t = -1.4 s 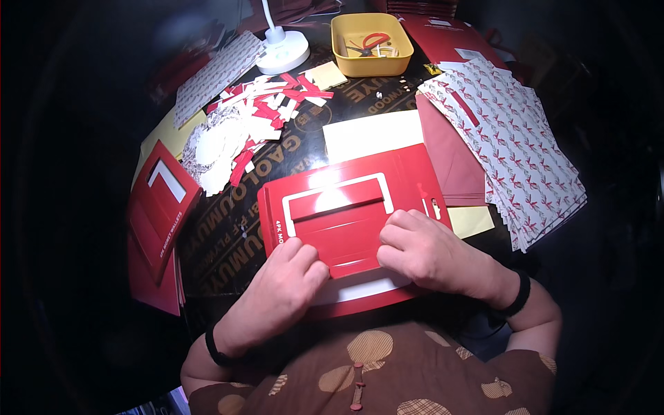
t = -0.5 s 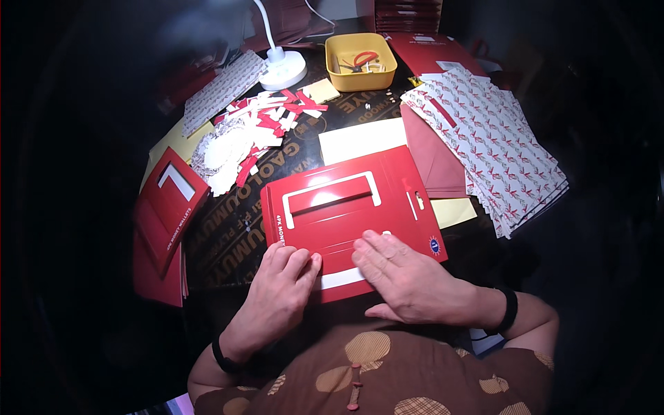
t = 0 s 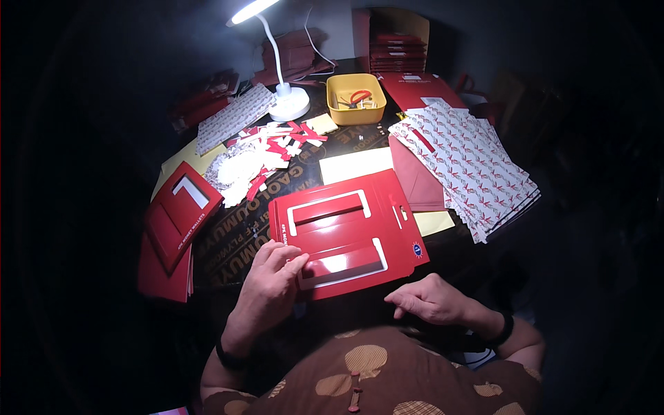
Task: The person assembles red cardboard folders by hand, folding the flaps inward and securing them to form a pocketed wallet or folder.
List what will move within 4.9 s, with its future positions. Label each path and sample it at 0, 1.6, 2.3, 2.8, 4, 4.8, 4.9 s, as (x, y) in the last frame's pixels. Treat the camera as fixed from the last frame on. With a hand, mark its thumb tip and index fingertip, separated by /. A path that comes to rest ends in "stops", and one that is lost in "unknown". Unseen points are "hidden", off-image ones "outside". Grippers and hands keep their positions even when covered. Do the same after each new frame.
red cardboard money wallet folder: (347, 234) (344, 221) (346, 224) (357, 226) (334, 231) (317, 247) (320, 245)
left hand: (291, 275)/(304, 256) (262, 230)/(263, 216) (291, 230)/(299, 222) (289, 240)/(294, 227) (264, 219)/(279, 222) (241, 216)/(253, 215) (243, 210)/(254, 209)
right hand: (395, 302)/(388, 299) (416, 196)/(396, 190) (447, 188)/(450, 162) (430, 190)/(422, 166) (403, 182)/(416, 156) (421, 243)/(413, 224) (419, 243)/(409, 221)

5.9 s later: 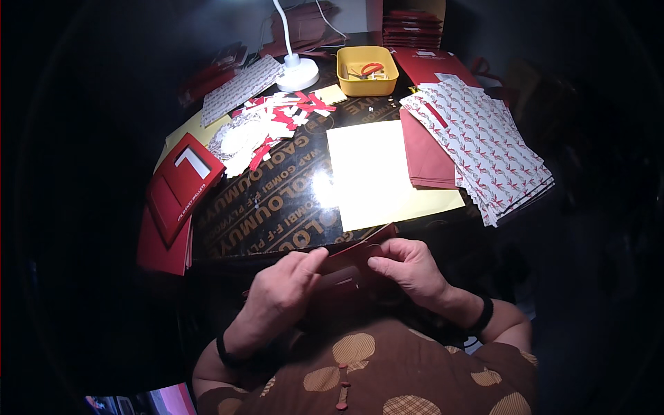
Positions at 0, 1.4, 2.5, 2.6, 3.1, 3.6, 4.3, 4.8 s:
red cardboard money wallet folder: (340, 278) (345, 279) (332, 287) (327, 289) (327, 284) (312, 275) (297, 280) (340, 279)
left hand: (315, 276)/(324, 251) (343, 287)/(340, 271) (289, 300)/(293, 271) (268, 296)/(279, 273) (257, 292)/(272, 269) (228, 271)/(243, 276) (255, 282)/(241, 268) (293, 271)/(301, 250)
right hand: (371, 261)/(362, 260) (365, 283)/(347, 276) (376, 272)/(377, 263) (378, 271)/(380, 265) (383, 266)/(387, 264) (374, 268)/(380, 268) (351, 269)/(356, 267) (375, 252)/(384, 250)

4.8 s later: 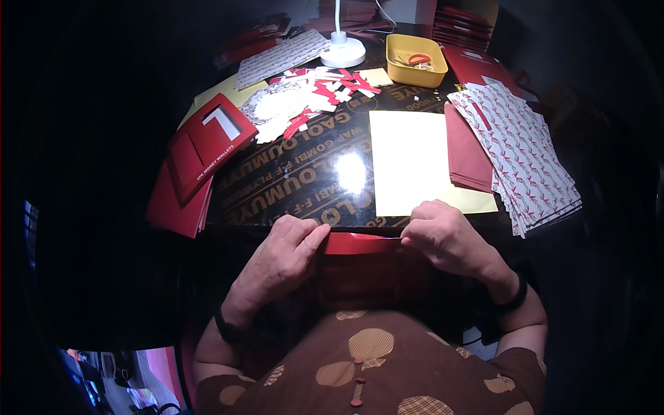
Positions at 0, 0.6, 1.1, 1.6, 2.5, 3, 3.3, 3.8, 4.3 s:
left hand: (314, 249)/(328, 228) (319, 253)/(332, 233) (321, 259)/(333, 236) (324, 251)/(331, 228) (344, 252)/(330, 233) (333, 251)/(322, 235) (334, 251)/(323, 235) (325, 247)/(316, 239) (337, 254)/(316, 235)
right hand: (404, 242)/(413, 241) (397, 253)/(410, 249) (384, 253)/(383, 242) (383, 250)/(392, 252) (371, 260)/(382, 257) (377, 262)/(387, 259) (377, 264)/(390, 262) stops

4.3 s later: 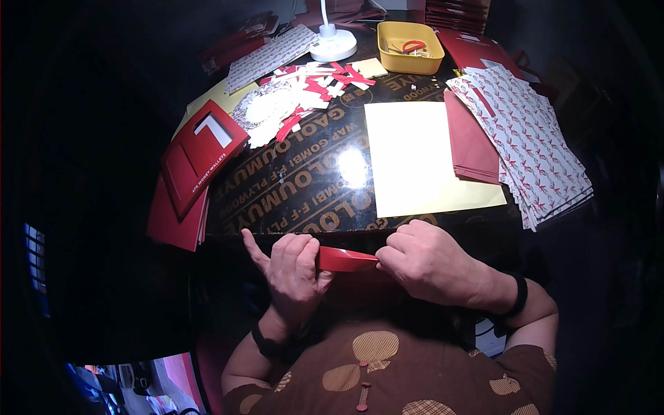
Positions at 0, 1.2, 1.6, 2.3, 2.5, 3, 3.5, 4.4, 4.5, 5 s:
red cardboard money wallet folder: (355, 272) (356, 268) (361, 263) (360, 276) (360, 275) (351, 280) (355, 273) (362, 267) (361, 259) (345, 178)
left hand: (339, 258)/(315, 241) (321, 248)/(312, 238) (319, 254)/(318, 229) (323, 272)/(323, 251) (324, 268)/(322, 252) (334, 272)/(328, 266) (317, 267)/(304, 263) (301, 256)/(282, 254) (294, 249)/(277, 247) (228, 156)/(238, 163)

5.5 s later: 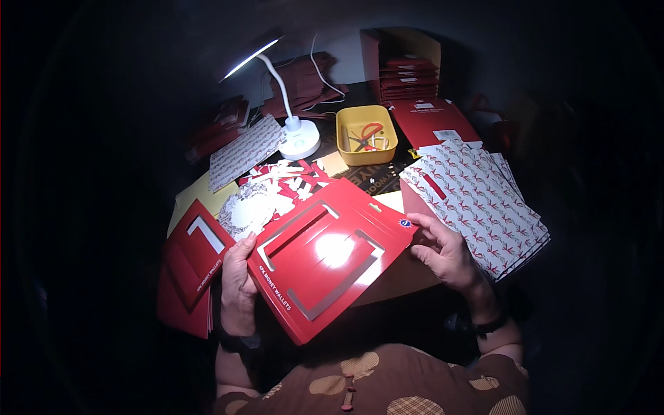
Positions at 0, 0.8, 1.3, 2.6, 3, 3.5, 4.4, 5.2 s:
red cardboard money wallet folder: (327, 257) (346, 347) (330, 355) (348, 352) (354, 350) (355, 352) (357, 352) (337, 353)
left hand: (250, 233)/(263, 229) (289, 327)/(300, 324) (279, 361)/(286, 355) (338, 348)/(340, 333) (348, 353)/(347, 335) (350, 348)/(349, 337) (354, 349)/(350, 340) (320, 350)/(319, 340)
right hand: (414, 246)/(408, 219) (446, 310)/(464, 288) (399, 337)/(395, 326) (377, 350)/(359, 341) (379, 351)/(364, 347) (377, 345)/(362, 341) (378, 344)/(369, 343) (373, 341)/(380, 341)

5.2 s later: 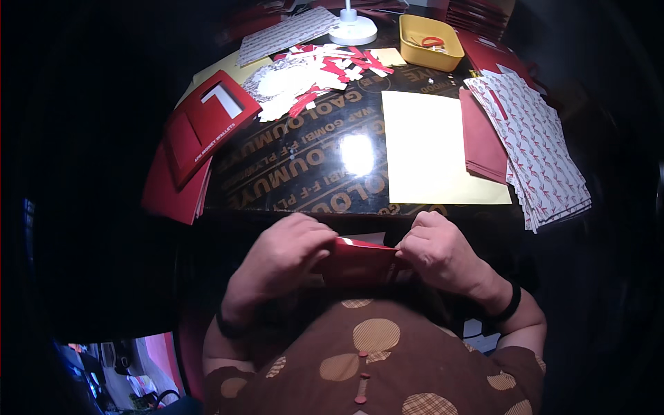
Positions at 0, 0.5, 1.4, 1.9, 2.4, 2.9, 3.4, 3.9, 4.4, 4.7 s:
red cardboard money wallet folder: (355, 264) (351, 266) (354, 263) (350, 270) (345, 272) (339, 272) (336, 269) (331, 267) (355, 269) (375, 260)
left hand: (333, 255)/(338, 240) (317, 257)/(322, 243) (306, 242)/(313, 224) (319, 257)/(316, 242) (327, 269)/(315, 254) (317, 261)/(311, 249) (309, 266)/(305, 263) (314, 264)/(309, 262) (317, 270)/(314, 268) (314, 266)/(316, 264)
right hand: (400, 256)/(410, 257) (384, 264)/(383, 257) (412, 253)/(415, 249) (394, 262)/(398, 257) (380, 266)/(374, 252) (368, 266)/(360, 257) (356, 270)/(353, 258) (348, 272)/(344, 262) (331, 281)/(332, 272) (340, 273)/(339, 265)

